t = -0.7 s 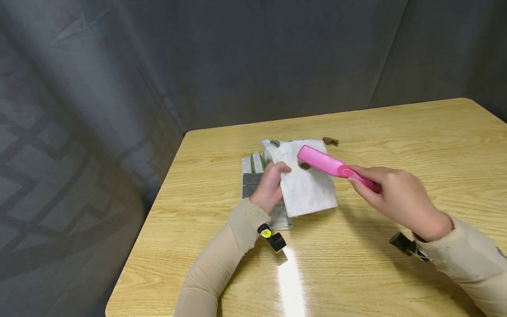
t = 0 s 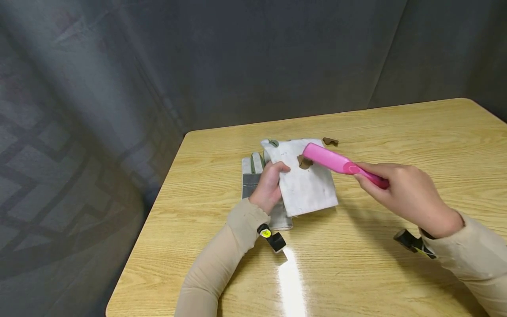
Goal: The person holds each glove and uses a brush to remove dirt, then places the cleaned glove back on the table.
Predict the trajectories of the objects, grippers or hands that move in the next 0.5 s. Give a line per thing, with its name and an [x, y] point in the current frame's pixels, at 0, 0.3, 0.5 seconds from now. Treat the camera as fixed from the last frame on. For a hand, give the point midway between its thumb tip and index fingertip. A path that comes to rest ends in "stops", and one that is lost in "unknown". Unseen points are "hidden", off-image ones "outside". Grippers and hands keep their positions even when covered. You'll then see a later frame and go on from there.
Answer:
right hand: [364, 175] [353, 178] [352, 178]

